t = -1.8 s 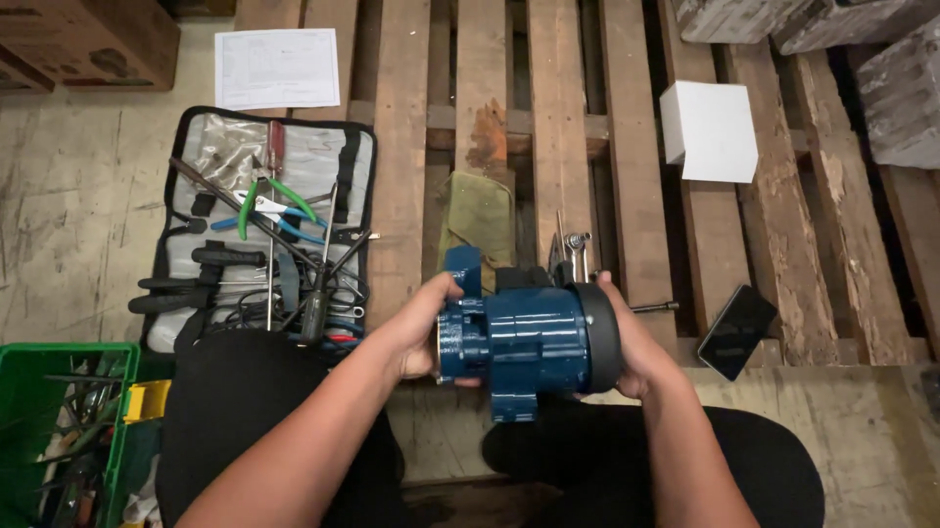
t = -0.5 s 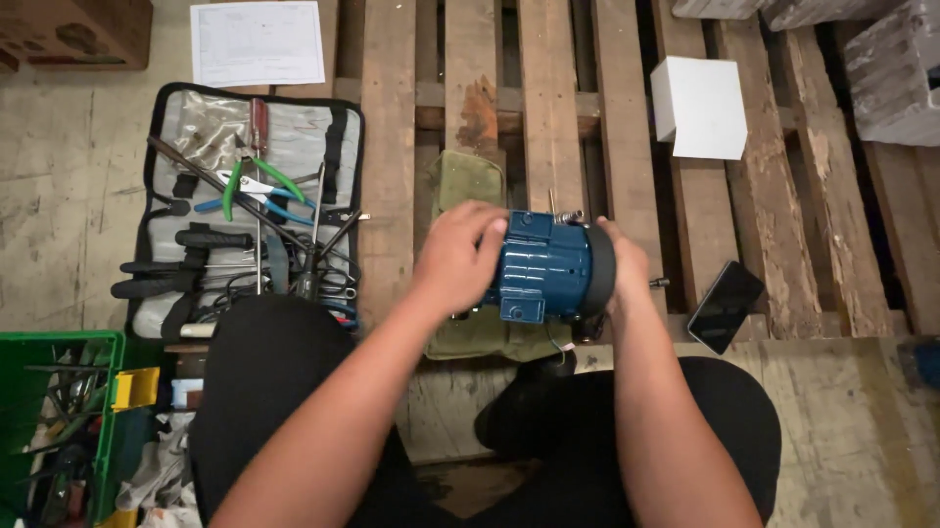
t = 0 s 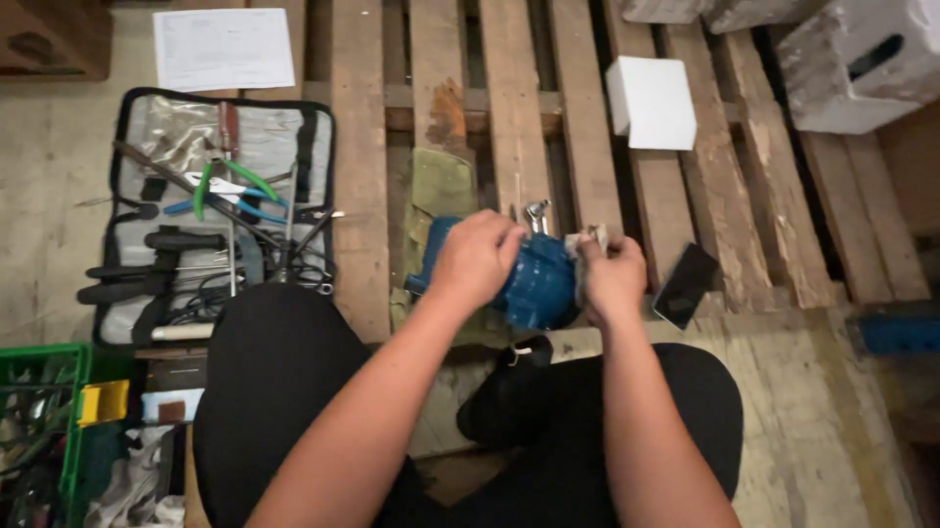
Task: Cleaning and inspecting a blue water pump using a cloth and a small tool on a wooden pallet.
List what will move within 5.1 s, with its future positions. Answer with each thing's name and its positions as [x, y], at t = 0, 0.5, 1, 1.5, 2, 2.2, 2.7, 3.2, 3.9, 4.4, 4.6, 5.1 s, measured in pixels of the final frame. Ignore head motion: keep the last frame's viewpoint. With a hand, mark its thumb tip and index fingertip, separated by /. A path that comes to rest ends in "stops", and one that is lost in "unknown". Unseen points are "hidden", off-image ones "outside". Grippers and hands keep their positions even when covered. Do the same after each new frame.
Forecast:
blue water pump: [521, 273] [518, 277] [500, 272] [495, 265] [495, 253] [494, 257] [494, 261] [496, 265] [507, 277] stops
off-white cleaning cloth: [586, 252] [595, 255] [545, 268] [536, 259] [521, 258] [523, 263] [514, 273] [521, 270] [571, 282] [557, 269] [541, 278] [544, 276]
left hand: [518, 229]/[514, 235] [494, 229]/[509, 228] [467, 240]/[487, 216] [469, 251]/[487, 218] [467, 254]/[482, 218] [466, 254]/[482, 220] [466, 253]/[483, 217] [465, 253]/[479, 230] [466, 253]/[471, 232] stops
right hand: [585, 237]/[602, 241] [599, 247]/[605, 247] [520, 283]/[525, 272] [508, 273]/[508, 268] [494, 286]/[492, 251] [493, 287]/[495, 268] [508, 291]/[510, 273] [513, 287]/[522, 264] [564, 294]/[579, 280] [530, 290]/[529, 277] [520, 297]/[514, 284] [529, 288]/[528, 272]

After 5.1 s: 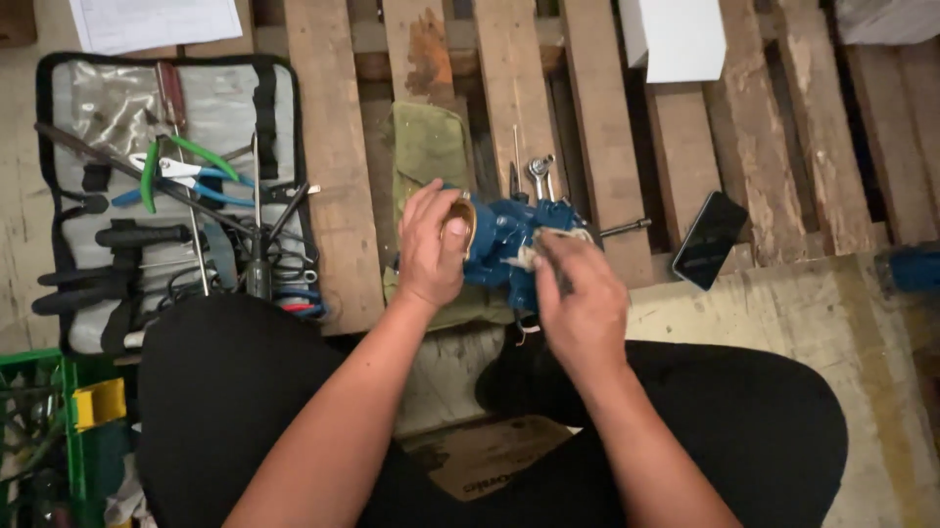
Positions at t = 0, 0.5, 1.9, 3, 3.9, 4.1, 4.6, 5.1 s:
off-white cleaning cloth: [551, 246] [539, 248] [551, 232] [569, 201] [589, 217] [566, 235] [619, 249] [560, 249]
right hand: [533, 261]/[532, 243] [493, 285]/[494, 257] [535, 246]/[555, 212] [553, 204]/[558, 194] [575, 229]/[578, 217] [564, 252]/[566, 218] [630, 234]/[662, 214] [557, 263]/[555, 251]

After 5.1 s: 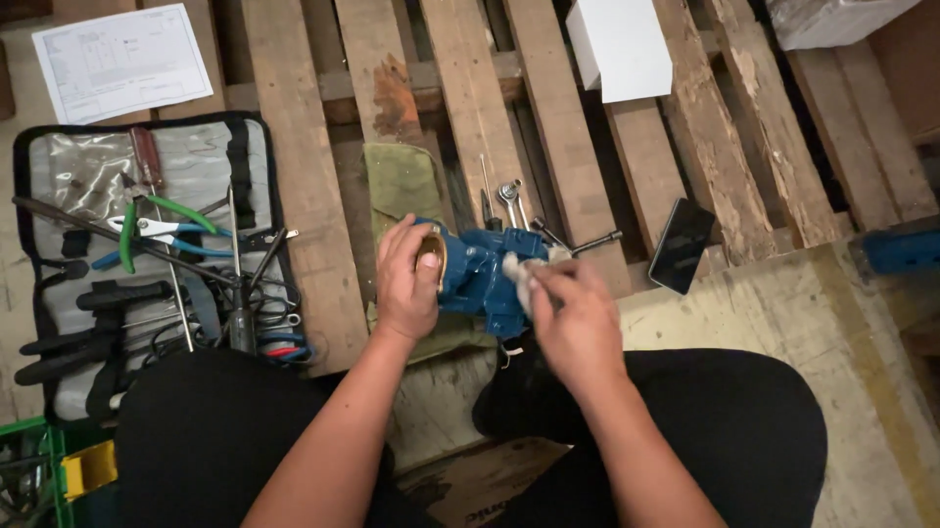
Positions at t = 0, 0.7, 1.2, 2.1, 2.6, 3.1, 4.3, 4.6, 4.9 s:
off-white cleaning cloth: [532, 274] [536, 280] [513, 290] [534, 293] [540, 296] [525, 310] [515, 272] [511, 276] [503, 284]
right hand: [530, 287]/[528, 276] [503, 301]/[500, 293] [518, 300]/[517, 288] [510, 322]/[512, 306] [525, 315]/[525, 301] [512, 336]/[509, 324] [473, 322]/[470, 291] [483, 320]/[467, 303] [444, 339]/[446, 307]

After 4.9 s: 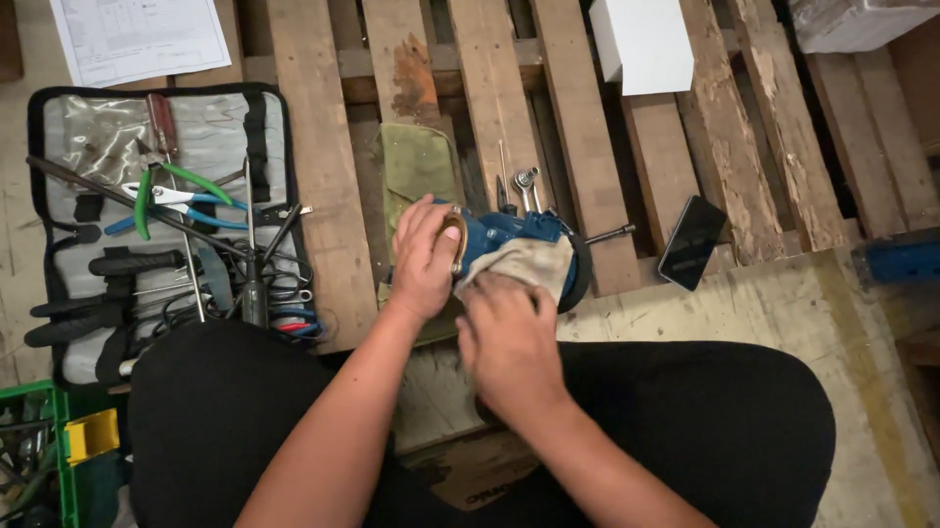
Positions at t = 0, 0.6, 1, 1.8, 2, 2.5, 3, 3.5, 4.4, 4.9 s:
off-white cleaning cloth: [521, 267] [591, 245] [572, 234] [556, 282] [554, 251] [546, 246] [547, 269] [540, 250] [562, 269] [563, 267]
right hand: [460, 319]/[463, 287] [604, 258]/[613, 241] [568, 261]/[573, 254] [537, 290]/[540, 283] [539, 270]/[544, 265] [529, 267]/[531, 256] [529, 282]/[528, 269] [536, 270]/[535, 259] [539, 277]/[552, 271] [546, 280]/[542, 267]

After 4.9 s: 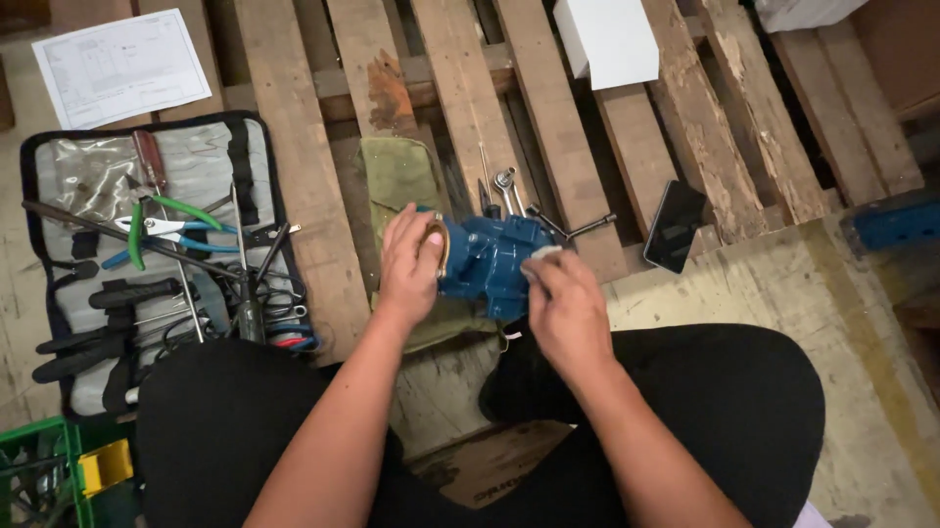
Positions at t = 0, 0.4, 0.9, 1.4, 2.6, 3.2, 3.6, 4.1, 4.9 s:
off-white cleaning cloth: [543, 260] [542, 251] [527, 241] [523, 255] [526, 280] [520, 278] [537, 281] [502, 259] [500, 253]
right hand: [529, 274]/[524, 261] [532, 265]/[529, 248] [505, 257]/[501, 238] [520, 263]/[521, 253] [529, 291]/[512, 286] [510, 295]/[495, 291] [531, 295]/[520, 290] [478, 298]/[475, 282] [472, 305]/[468, 292]

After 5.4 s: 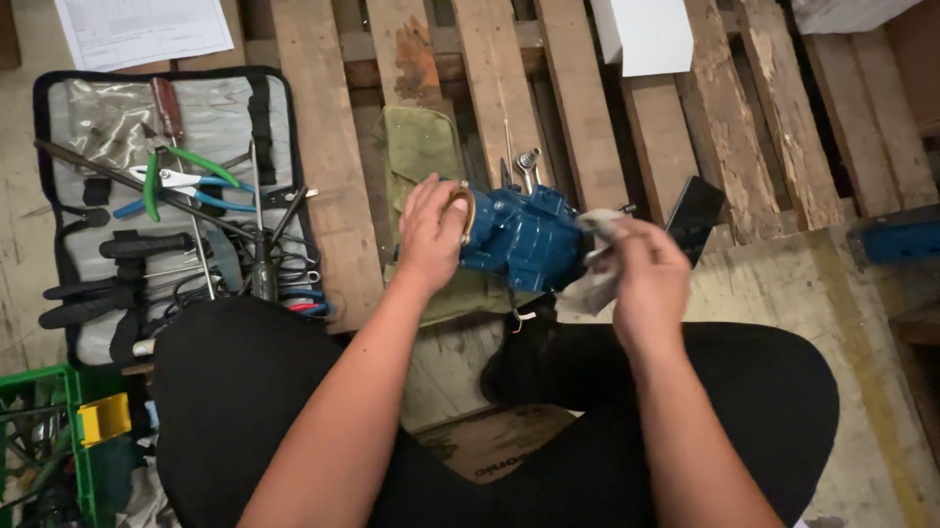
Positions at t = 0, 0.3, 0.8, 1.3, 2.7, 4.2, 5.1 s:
blue water pump: [511, 236] [505, 235] [521, 241] [483, 220] [424, 167] [430, 162] [429, 159]
off-white cleaning cloth: [596, 264] [565, 259] [554, 311] hidden [478, 78] [476, 191] [472, 170]
left hand: [461, 204]/[462, 191] [459, 203]/[461, 191] [484, 211]/[487, 175] [413, 187]/[421, 169] [357, 133]/[370, 150] [363, 129]/[377, 139] [363, 130]/[375, 140]
right hand: [614, 238]/[605, 226] [561, 239]/[562, 234] [584, 218]/[580, 250] [556, 172]/[554, 209] [485, 150]/[487, 113] [473, 211]/[472, 197] [470, 177]/[467, 170]

